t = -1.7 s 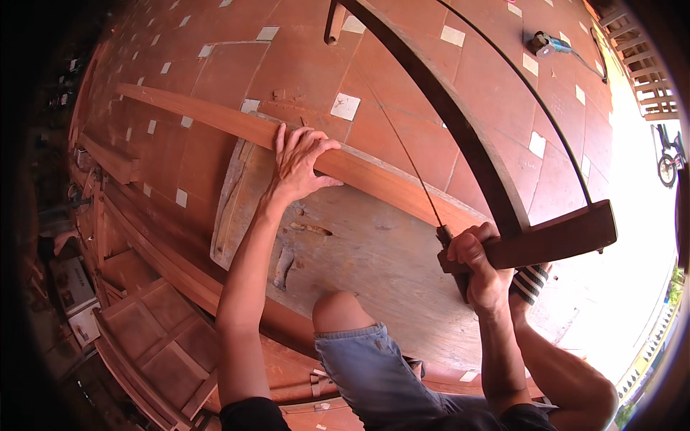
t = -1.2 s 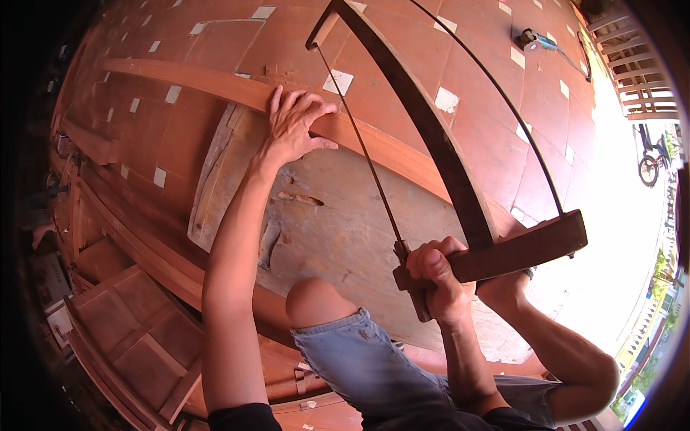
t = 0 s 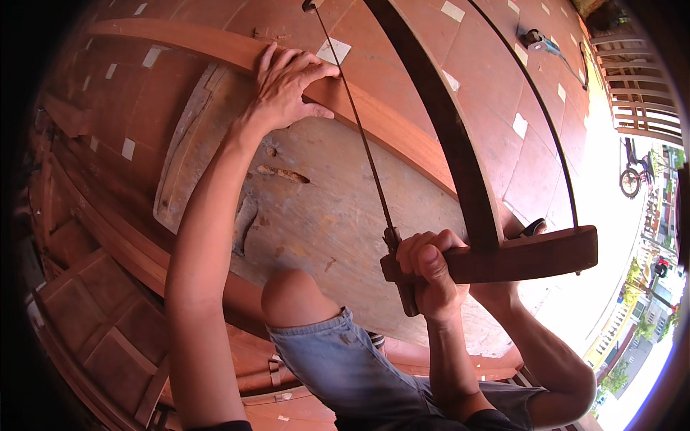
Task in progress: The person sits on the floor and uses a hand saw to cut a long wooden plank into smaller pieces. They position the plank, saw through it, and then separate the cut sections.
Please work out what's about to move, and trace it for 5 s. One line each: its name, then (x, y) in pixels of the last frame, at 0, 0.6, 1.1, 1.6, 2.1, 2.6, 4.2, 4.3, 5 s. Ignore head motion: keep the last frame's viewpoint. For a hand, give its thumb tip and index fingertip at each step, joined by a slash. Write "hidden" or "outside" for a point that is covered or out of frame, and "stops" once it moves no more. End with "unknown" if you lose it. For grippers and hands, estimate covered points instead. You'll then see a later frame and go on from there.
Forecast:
wooden frame saw: (444, 116) (445, 125) (451, 130) (436, 93) (441, 113) (462, 152) (432, 99) (431, 96) (440, 96)
long reddish wooden plank: (252, 56) (249, 59) (251, 59) (254, 54) (244, 56) (252, 56) (260, 58) (259, 56) (266, 52)
left hand: (329, 112)/(334, 71) (325, 114)/(331, 74) (323, 113)/(328, 73) (288, 35)/(222, 60) (280, 49)/(226, 66) (285, 43)/(233, 58) stops
right hand: (430, 248)/(431, 270) (433, 272)/(437, 283) (440, 277)/(438, 294) (411, 179)/(410, 204) (424, 247)/(426, 272) (452, 349)/(447, 357) (401, 167)/(399, 191) (402, 165)/(399, 189) (410, 173)/(410, 202)

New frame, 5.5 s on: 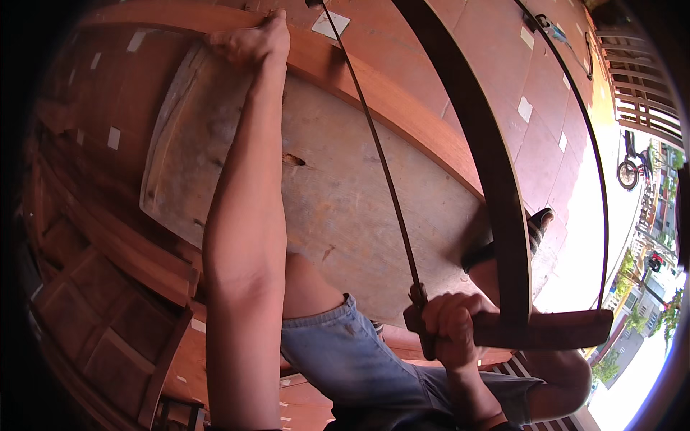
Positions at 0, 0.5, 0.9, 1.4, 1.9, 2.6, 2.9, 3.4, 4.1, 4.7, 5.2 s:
wooden frame saw: (480, 129) (475, 137) (451, 69) (457, 90) (480, 141) (478, 131) (458, 63) (596, 62) (596, 75) (619, 92) (635, 93)
long reddish wooden plank: (248, 28) (243, 29) (255, 24) (249, 28) (243, 30) (247, 28) (251, 27) (310, 51) (388, 93) (416, 109) (393, 96)
left hand: (279, 17)/(212, 38) (281, 14)/(217, 38) (287, 11)/(223, 33) (294, 11)/(226, 32) (283, 15)/(220, 34) (279, 14)/(220, 38) (281, 12)/(220, 35) (378, 48)/(352, 11) (464, 187)/(469, 151) (447, 184)/(463, 142) (439, 189)/(452, 150)
right hand: (458, 298)/(454, 317) (461, 337)/(456, 349) (405, 130)/(408, 159) (426, 180)/(425, 211) (462, 337)/(455, 350) (452, 298)/(448, 316) (411, 119)/(412, 152) (589, 141)/(587, 163) (586, 139)/(578, 141) (611, 126)/(597, 117) (632, 106)/(619, 84)

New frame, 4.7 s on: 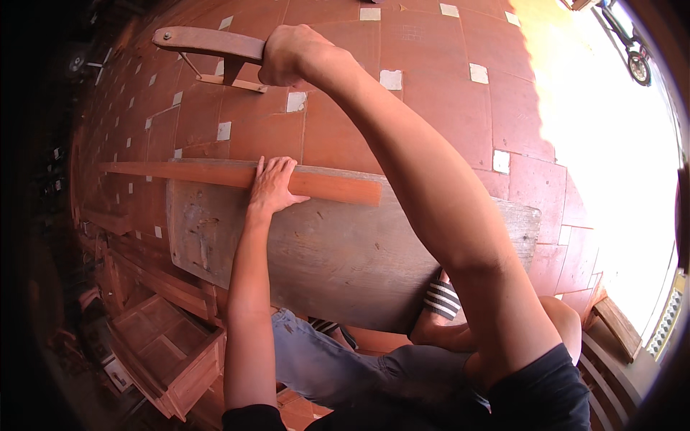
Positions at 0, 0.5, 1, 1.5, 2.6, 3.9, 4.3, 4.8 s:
wooden frame saw: (233, 67) (197, 83) (232, 94) (244, 79) (272, 158) (278, 166) (279, 165) (272, 159)
long reddish wooden plank: (232, 173) (216, 177) (228, 173) (225, 166) (211, 171) stops
left hand: (304, 197)/(295, 163) (300, 203)/(292, 173) (306, 194)/(299, 163) (316, 187)/(308, 155) (270, 185)/(256, 159) stops
right hand: (279, 73)/(286, 74) (230, 65)/(235, 57) (293, 96)/(312, 83) (289, 99)/(301, 107) (294, 231)/(309, 251) (292, 243)/(311, 259) (293, 243)/(310, 257) (288, 221)/(303, 237)

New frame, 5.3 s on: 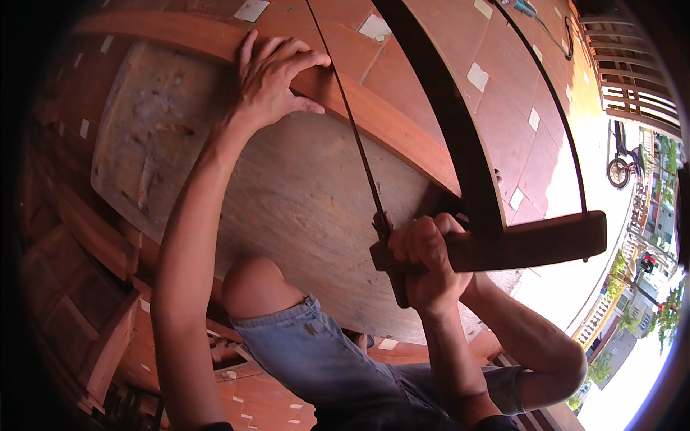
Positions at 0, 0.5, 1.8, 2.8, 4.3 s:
wooden frame saw: (453, 106) (444, 80) (384, 75) (458, 137) (436, 75)
long reddish wooden plank: (235, 44) (233, 41) (211, 47) (227, 43) (243, 36)
left hand: (314, 105)/(323, 63) (276, 34)/(206, 56) (248, 42)/(193, 58) (268, 38)/(204, 55) (284, 29)/(226, 51)
right hand: (430, 225)/(427, 246) (421, 174)/(423, 211) (353, 174)/(358, 202) (447, 332)/(442, 340) (396, 138)/(397, 167)

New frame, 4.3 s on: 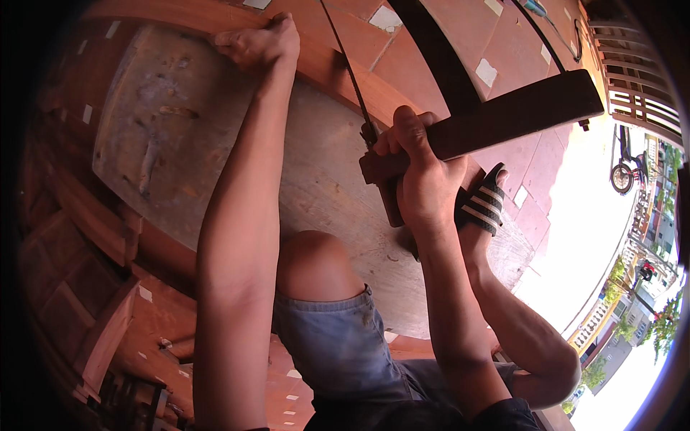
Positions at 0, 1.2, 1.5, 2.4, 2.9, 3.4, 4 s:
wooden frame saw: (440, 59) (448, 88) (463, 112) (550, 15) outside outside (536, 6)
long reddish wooden plank: (244, 25) (245, 29) (242, 30) (247, 42) (292, 55) (286, 54) (290, 32)
left hand: (285, 17)/(226, 39) (305, 14)/(236, 35) (276, 21)/(221, 42) (277, 19)/(219, 41) (424, 128)/(422, 113) (424, 166)/(436, 128) (416, 163)/(428, 120)
right hand: (399, 122)/(400, 153) (418, 167)/(419, 199) (437, 231)/(437, 259) (555, 77)/(552, 95) (559, 81)/(560, 100) (542, 67)/(529, 76) (536, 92)/(519, 78)

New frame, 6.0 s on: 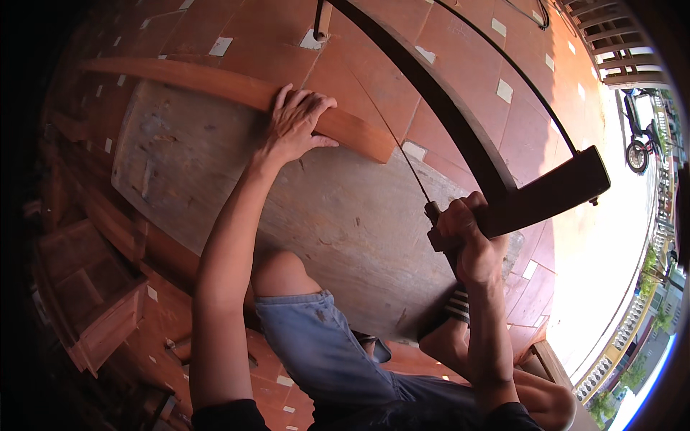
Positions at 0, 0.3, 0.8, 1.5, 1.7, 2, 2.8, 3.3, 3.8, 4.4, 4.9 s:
wooden frame saw: (442, 99) (429, 120) (424, 119) (421, 130) (419, 125) (419, 122) (420, 120) (411, 109) (406, 100) (415, 114) (445, 156)
left hand: (334, 143)/(331, 105) (333, 138)/(333, 102) (331, 139)/(331, 102) (330, 137)/(329, 99) (331, 137)/(331, 99) (330, 137)/(330, 99) (332, 136)/(331, 99) (332, 136)/(331, 99) (299, 85)/(237, 103) (297, 88)/(237, 104) (299, 87)/(270, 79)
right hand: (452, 204)/(461, 222) (427, 230)/(433, 252) (424, 237)/(431, 260) (417, 240)/(427, 263) (417, 232)/(425, 255) (417, 226)/(423, 249) (414, 219)/(420, 240) (400, 184)/(407, 210) (399, 178)/(401, 202) (404, 194)/(410, 221) (440, 309)/(441, 320)

